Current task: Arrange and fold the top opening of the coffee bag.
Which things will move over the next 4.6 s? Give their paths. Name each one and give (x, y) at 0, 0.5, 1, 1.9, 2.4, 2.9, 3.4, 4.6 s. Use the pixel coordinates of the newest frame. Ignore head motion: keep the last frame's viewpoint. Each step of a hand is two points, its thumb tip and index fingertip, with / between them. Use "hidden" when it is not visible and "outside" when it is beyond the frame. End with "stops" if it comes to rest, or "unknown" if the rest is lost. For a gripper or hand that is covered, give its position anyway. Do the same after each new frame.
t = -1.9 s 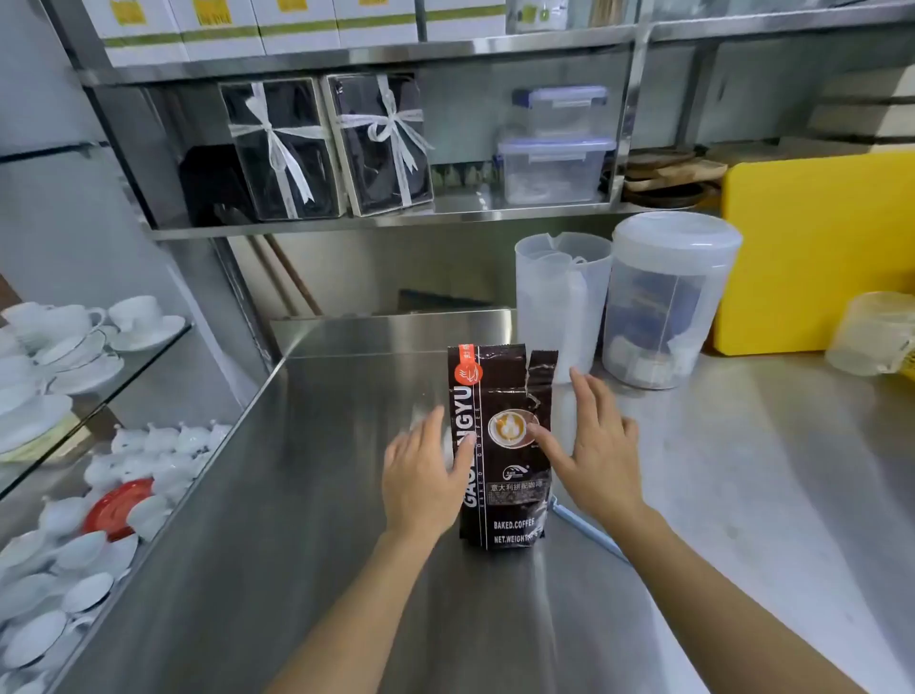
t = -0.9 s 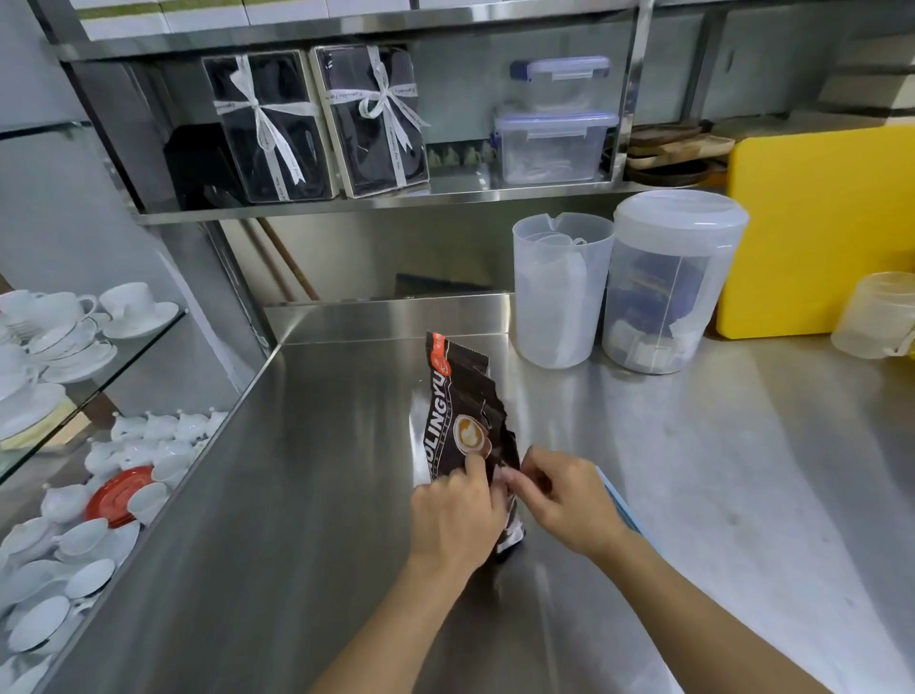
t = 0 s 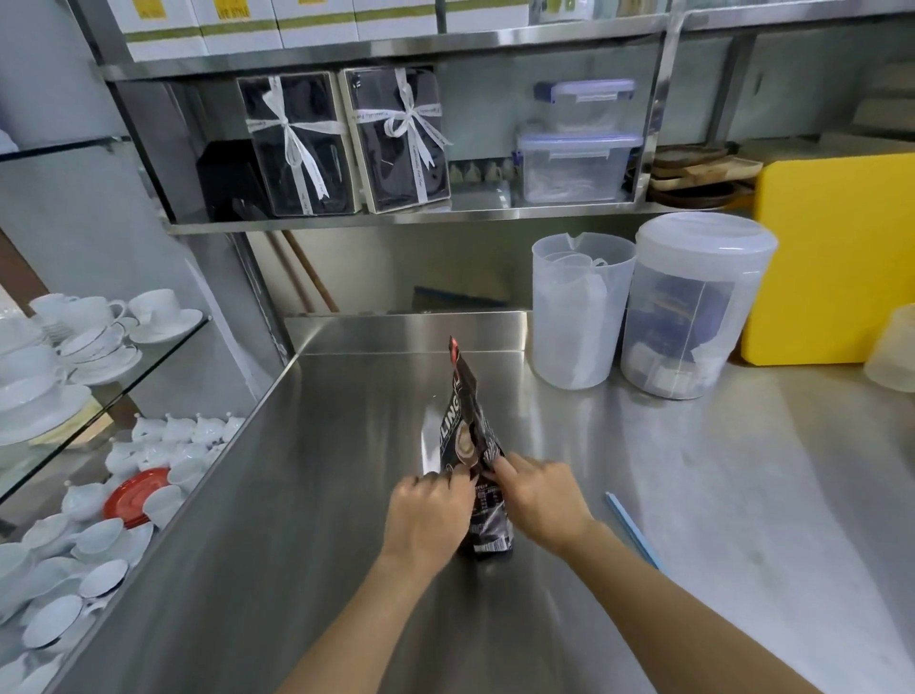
dark brown coffee bag: (475, 451) (501, 451) (499, 459) (498, 462) (494, 464) (497, 483) stops
left hand: (457, 496)/(457, 501) (424, 416)/(413, 412) (472, 463)/(458, 468) (458, 449)/(447, 455) (445, 410)/(444, 395) (453, 419)/(466, 428) (474, 416)/(466, 401) (473, 406)/(471, 411)
right hand: (516, 508)/(509, 491) (538, 457)/(561, 470) (552, 433)/(554, 444) (532, 458)/(553, 464) (539, 407)/(537, 400) (561, 425)/(536, 415) (552, 420)/(529, 419) (538, 406)/(532, 409)

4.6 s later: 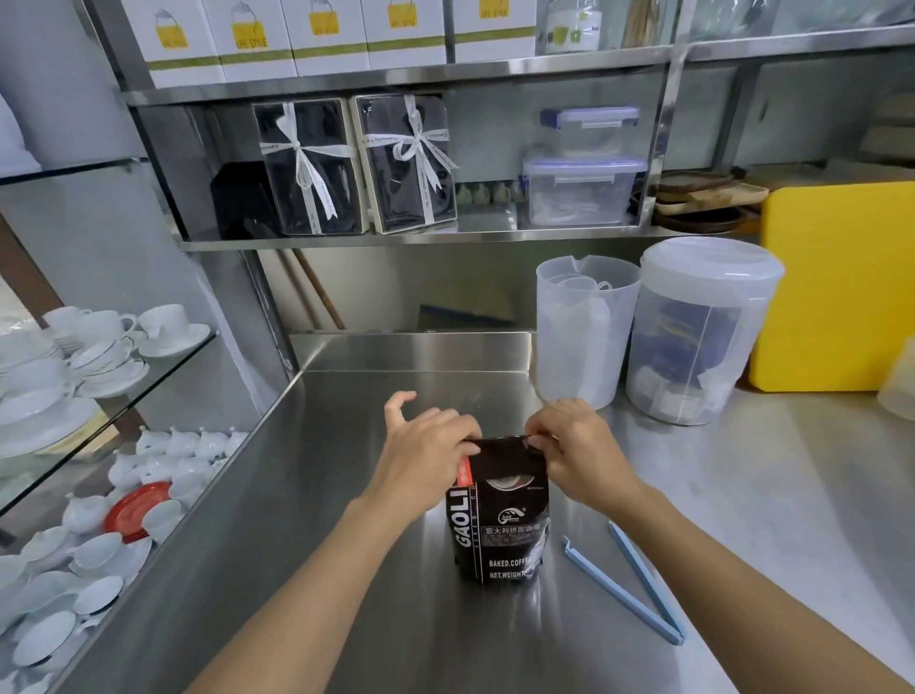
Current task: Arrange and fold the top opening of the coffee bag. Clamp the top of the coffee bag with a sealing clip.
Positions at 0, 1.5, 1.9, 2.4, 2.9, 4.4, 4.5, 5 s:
light blue sealing clip: (633, 585) (633, 585) (633, 585) (633, 585) (633, 585) (628, 474) (625, 464) (590, 456)
left hand: (472, 432)/(470, 437) (493, 422)/(496, 426) (495, 422)/(504, 426) (511, 425)/(513, 427) (528, 422)/(526, 420) (524, 425)/(527, 421) (524, 423)/(527, 421) (495, 413)/(496, 415)
right hand: (538, 433)/(532, 436) (526, 441)/(536, 420) (548, 434)/(544, 424) (531, 431)/(527, 428) (525, 432)/(530, 429) (649, 518)/(642, 486) (646, 508)/(640, 482) (604, 485)/(607, 480)

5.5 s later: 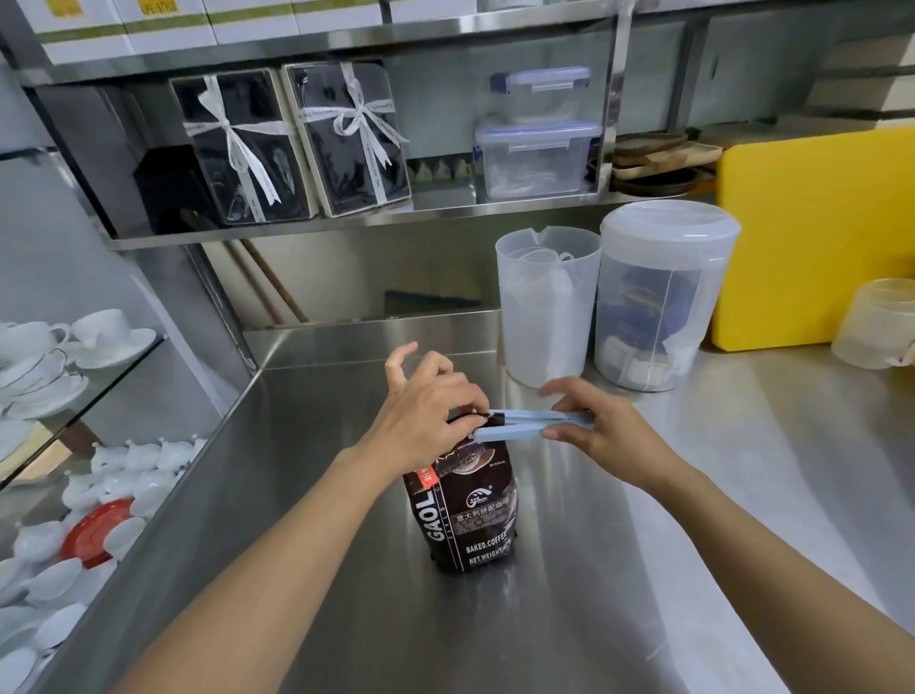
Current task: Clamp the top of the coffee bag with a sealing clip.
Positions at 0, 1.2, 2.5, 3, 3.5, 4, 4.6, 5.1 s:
light blue sealing clip: (526, 425) (505, 418) (450, 428) (441, 436) (443, 443) (409, 453) (393, 460) (404, 454)
left hand: (482, 405)/(482, 403) (488, 405)/(487, 412) (410, 441)/(401, 423) (405, 445)/(395, 427) (403, 446)/(399, 440) (411, 451)/(407, 447) (410, 456)/(378, 486) (413, 467)/(394, 490)
right hand: (541, 429)/(535, 403) (489, 441)/(484, 393) (484, 437)/(497, 404) (482, 442)/(494, 409) (483, 445)/(496, 417) (421, 457)/(439, 441) (421, 439)/(438, 436) (428, 435)/(442, 430)

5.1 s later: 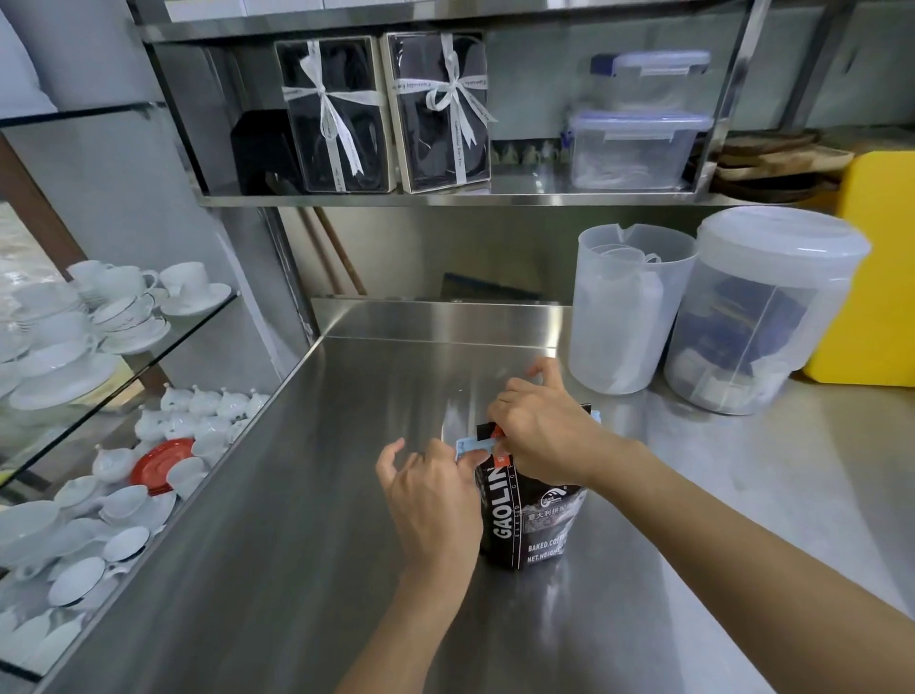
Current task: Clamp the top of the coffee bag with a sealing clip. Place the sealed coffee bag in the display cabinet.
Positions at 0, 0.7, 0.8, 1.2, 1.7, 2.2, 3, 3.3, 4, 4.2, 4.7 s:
dark brown coffee bag: (529, 504) (531, 485) (530, 482) (529, 479) (518, 479) (356, 520) hidden hidden hidden hidden hidden
light blue sealing clip: (486, 445) (518, 425) (523, 422) (519, 419) (504, 422) (303, 409) hidden hidden hidden hidden hidden
left hand: (479, 457)/(459, 477) (490, 451)/(471, 423) (499, 462)/(477, 419) (501, 498)/(455, 438) (511, 537)/(478, 477) (374, 606)/(311, 551) unknown
right hand: (498, 427)/(513, 424) (519, 441)/(505, 383) (530, 444)/(539, 339) (542, 525)/(572, 446) (537, 532)/(559, 480) (393, 584)/(415, 511) unknown

